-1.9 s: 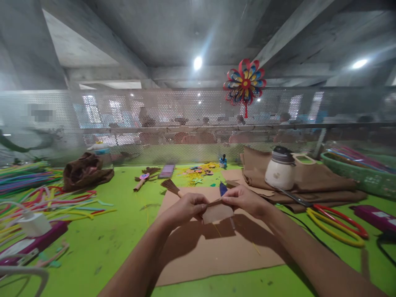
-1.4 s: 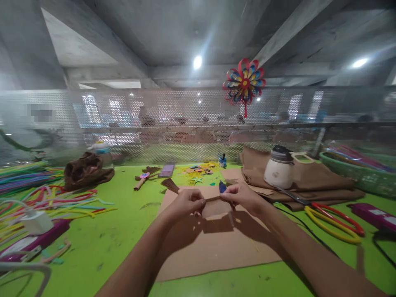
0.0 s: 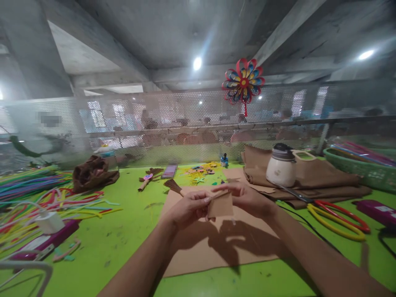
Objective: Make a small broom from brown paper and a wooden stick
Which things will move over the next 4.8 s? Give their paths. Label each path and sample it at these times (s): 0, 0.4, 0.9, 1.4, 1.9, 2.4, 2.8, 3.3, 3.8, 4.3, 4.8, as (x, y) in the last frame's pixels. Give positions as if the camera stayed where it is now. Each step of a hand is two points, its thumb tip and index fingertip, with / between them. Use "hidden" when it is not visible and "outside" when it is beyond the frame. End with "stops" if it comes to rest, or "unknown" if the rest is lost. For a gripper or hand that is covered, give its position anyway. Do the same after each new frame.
left hand: (211, 199)/(214, 204) (212, 196)/(215, 201) (211, 195)/(209, 200) (214, 199)/(212, 197) (213, 199)/(213, 196) (214, 196)/(211, 211) (217, 199)/(211, 212) (214, 199)/(217, 207) (213, 200)/(211, 212) (215, 202)/(211, 214) (216, 202)/(213, 212)
right hand: (225, 199)/(216, 192) (220, 199)/(221, 207) (220, 199)/(219, 200) (221, 197)/(219, 194) (221, 197)/(219, 192) (221, 199)/(219, 197) (221, 200)/(218, 195) (220, 197)/(221, 200) (221, 197)/(224, 204) (219, 202)/(216, 200) (217, 201)/(220, 206)

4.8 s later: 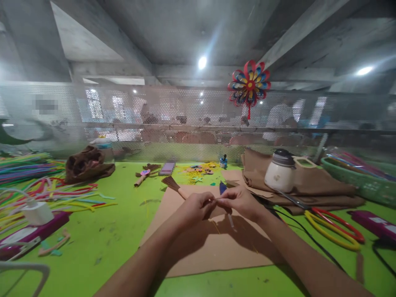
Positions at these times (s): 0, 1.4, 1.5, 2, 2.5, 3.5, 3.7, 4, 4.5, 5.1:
small brown paper piece: (217, 206) (221, 201) (222, 203) (221, 205) (215, 198) (215, 202) (215, 204) (215, 202) (216, 201) (216, 204)
left hand: (216, 203)/(212, 213) (212, 204)/(213, 203) (213, 206)/(215, 204) (211, 195)/(215, 199) (210, 196)/(208, 200) (218, 198)/(218, 202) (218, 199)/(215, 208) (216, 198)/(215, 205) (215, 200)/(216, 205) (215, 194)/(213, 208)
right hand: (217, 202)/(219, 208) (229, 188)/(221, 187) (230, 198)/(218, 190) (222, 200)/(220, 206) (221, 197)/(219, 196) (220, 199)/(217, 195) (219, 200)/(217, 197) (221, 199)/(218, 195) (222, 199)/(219, 196) (221, 203)/(219, 201)

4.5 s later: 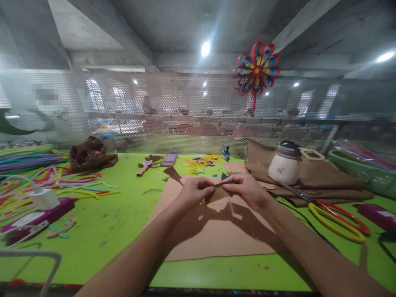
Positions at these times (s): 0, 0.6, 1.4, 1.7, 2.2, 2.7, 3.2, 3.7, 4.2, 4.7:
left hand: (216, 189)/(217, 194) (216, 184)/(214, 197) (220, 194)/(214, 206) (219, 193)/(218, 200) (218, 191)/(218, 197) (216, 190)/(214, 199) (217, 192)/(217, 201) (217, 192)/(215, 202) (210, 194)/(212, 201) (217, 193)/(215, 202)
right hand: (224, 188)/(220, 186) (223, 193)/(221, 191) (223, 195)/(220, 194) (222, 191)/(223, 192) (223, 189)/(223, 188) (223, 188)/(223, 191) (223, 187)/(225, 193) (221, 188)/(223, 192) (223, 184)/(225, 188) (217, 190)/(220, 194)

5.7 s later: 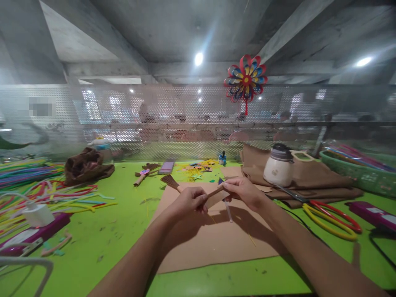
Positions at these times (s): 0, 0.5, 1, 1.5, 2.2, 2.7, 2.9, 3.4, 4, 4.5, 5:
small brown paper piece: (215, 197) (222, 200) (216, 205) (212, 197) (211, 200) (212, 202) (212, 201) (213, 200) (214, 199) (216, 198) (217, 198)
left hand: (211, 196)/(207, 206) (221, 209)/(223, 219) (215, 200)/(215, 205) (207, 196)/(207, 196) (214, 196)/(205, 211) (216, 201)/(211, 214) (215, 198)/(210, 212) (214, 202)/(211, 210) (213, 200)/(214, 205) (216, 198)/(216, 204) (214, 200)/(216, 208)
right hand: (223, 185)/(219, 190) (226, 204)/(220, 206) (216, 207)/(222, 217) (218, 195)/(213, 193) (218, 201)/(211, 200) (218, 201)/(212, 201) (219, 200)/(212, 198) (218, 197)/(218, 202) (217, 198)/(218, 198) (218, 197)/(217, 198) (222, 195)/(221, 198)

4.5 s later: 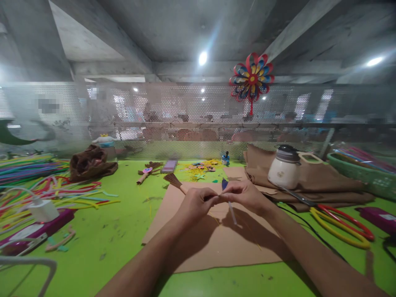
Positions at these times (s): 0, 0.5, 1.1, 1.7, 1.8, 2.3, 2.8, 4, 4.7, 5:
left hand: (220, 199)/(220, 204) (218, 200)/(219, 208) (216, 198)/(218, 206) (221, 198)/(218, 211) (220, 200)/(217, 212) (215, 200)/(212, 208) (213, 203)/(210, 212) (221, 200)/(220, 205) (221, 199)/(224, 204) (221, 199)/(218, 203)
right hand: (222, 198)/(221, 198) (226, 195)/(225, 199) (227, 192)/(229, 198) (223, 196)/(225, 201) (223, 195)/(227, 199) (225, 190)/(229, 199) (224, 190)/(228, 196) (223, 190)/(225, 196) (224, 199)/(224, 205) (220, 205)/(222, 211)

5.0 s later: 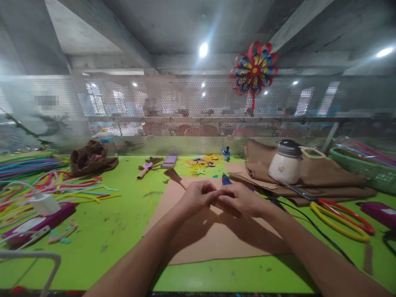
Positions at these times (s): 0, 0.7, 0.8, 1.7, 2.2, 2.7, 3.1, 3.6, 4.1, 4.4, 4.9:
small brown paper piece: (218, 198) (217, 197) (217, 196) (214, 198) (216, 198) (218, 196) (217, 195) (216, 215) (212, 226) stops
left hand: (220, 193)/(217, 198) (217, 197)/(217, 198) (216, 195)/(216, 195) (217, 196)/(216, 205) (220, 195)/(214, 210) (221, 199)/(220, 204) (217, 199)/(214, 210) (215, 212)/(204, 220) (207, 223)/(208, 230) (209, 223)/(212, 229) (210, 226)/(213, 236)
right hand: (219, 200)/(221, 205) (219, 196)/(216, 198) (220, 194)/(216, 195) (219, 197)/(212, 199) (222, 199)/(218, 198) (221, 197)/(218, 200) (224, 197)/(220, 202) (223, 213)/(223, 221) unknown

